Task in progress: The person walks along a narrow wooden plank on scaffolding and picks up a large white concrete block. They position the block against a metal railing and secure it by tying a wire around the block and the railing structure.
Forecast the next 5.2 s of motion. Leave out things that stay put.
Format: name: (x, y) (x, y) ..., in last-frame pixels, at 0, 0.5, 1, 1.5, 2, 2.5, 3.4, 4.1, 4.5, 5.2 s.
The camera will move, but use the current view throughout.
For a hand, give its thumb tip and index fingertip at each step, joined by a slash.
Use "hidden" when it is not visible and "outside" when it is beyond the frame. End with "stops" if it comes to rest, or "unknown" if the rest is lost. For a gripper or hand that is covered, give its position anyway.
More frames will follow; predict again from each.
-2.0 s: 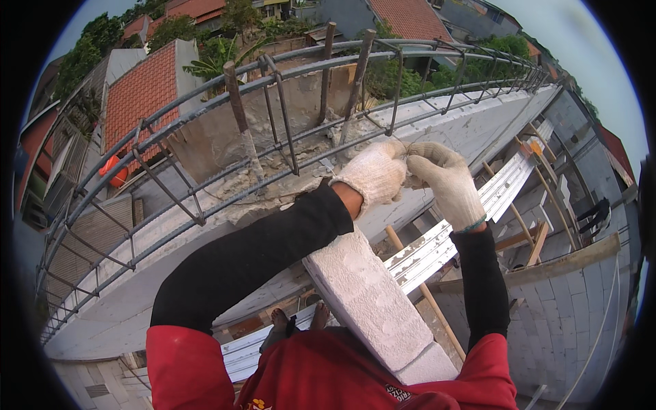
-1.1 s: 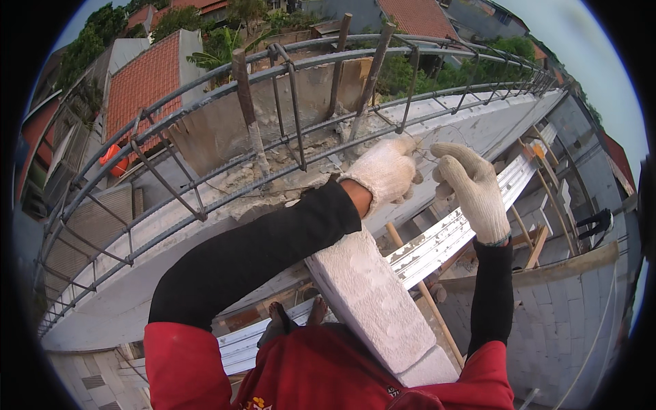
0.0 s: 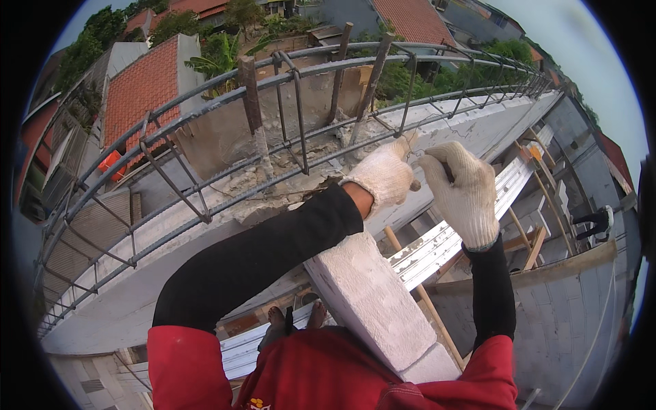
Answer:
thin tie wire: (420, 150) (412, 155) (411, 149) (431, 137) hidden hidden hidden (222, 355) hidden hidden
left hand: (399, 175)/(417, 132) (412, 181)/(416, 169) (412, 191)/(414, 145) (403, 187)/(416, 166) (380, 274)/(404, 241) (158, 305)/(137, 275) (144, 257)/(109, 207) (161, 265)/(135, 231) (162, 266)/(137, 239) (161, 262)/(137, 249)
right hand: (424, 158)/(428, 156) (428, 166)/(427, 164) (419, 156)/(411, 157) (448, 137)/(445, 135) (453, 131)/(460, 126) (436, 171)/(437, 143) (313, 209)/(298, 189) (222, 286)/(221, 249) outside (226, 153)/(225, 156)

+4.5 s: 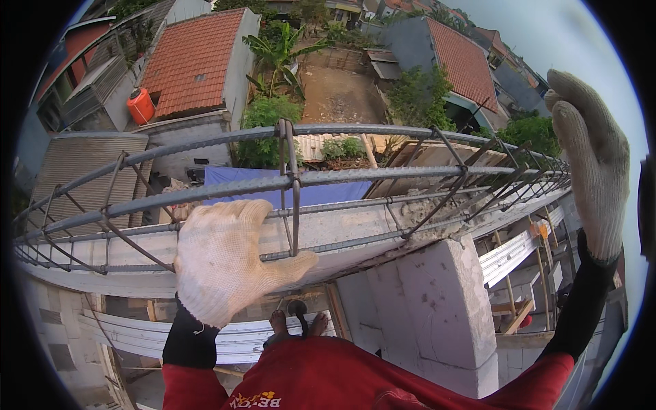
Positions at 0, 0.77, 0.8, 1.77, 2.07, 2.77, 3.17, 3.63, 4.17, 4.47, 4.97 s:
worn plywood board: (430, 171) (430, 171) (430, 171) (430, 171) (430, 171) (414, 168) (402, 167) (399, 163) (390, 170) (392, 173) (405, 180)
left hand: (293, 260)/(262, 219) (319, 260)/(270, 233) (319, 263)/(271, 233) (313, 267)/(276, 222) (296, 255)/(268, 212) (293, 245)/(272, 214) (284, 250)/(268, 226) (266, 274)/(263, 242) (289, 269)/(265, 236) (283, 273)/(268, 236) (282, 261)/(269, 220)
right hand: (548, 111)/(542, 85) (384, 169)/(364, 167) (385, 173)/(370, 171) unknown

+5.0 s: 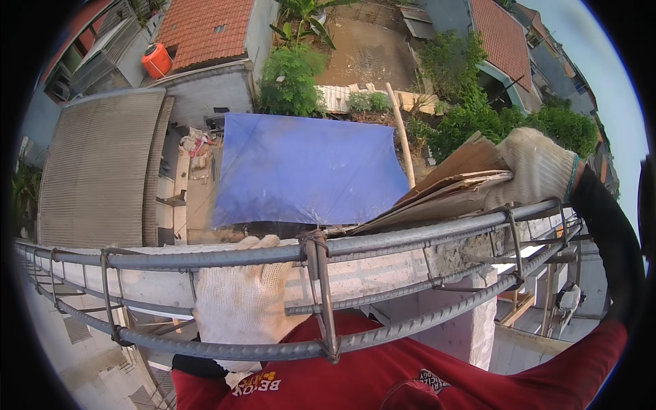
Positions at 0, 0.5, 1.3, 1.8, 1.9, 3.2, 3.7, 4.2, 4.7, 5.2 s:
worn plywood board: (441, 197) (422, 149) (411, 135) (423, 161) (429, 171) (352, 172) (385, 131) (478, 125) (454, 96) (459, 117)
left hand: (300, 289)/(285, 251) (302, 299)/(288, 264) (296, 303)/(285, 272) (289, 306)/(284, 270) (286, 303)/(284, 266) (287, 303)/(288, 267) (292, 303)/(286, 271) (300, 311)/(281, 279) (303, 306)/(282, 272) (294, 297)/(287, 270)
right hand: (492, 190)/(501, 163) (439, 102)/(449, 87) (431, 90)/(430, 69) (471, 158)/(471, 134) (483, 185)/(482, 161) (409, 161)/(403, 137) (401, 90)/(403, 77) (500, 172)/(501, 156) (490, 192)/(490, 169) (469, 177)/(463, 147)

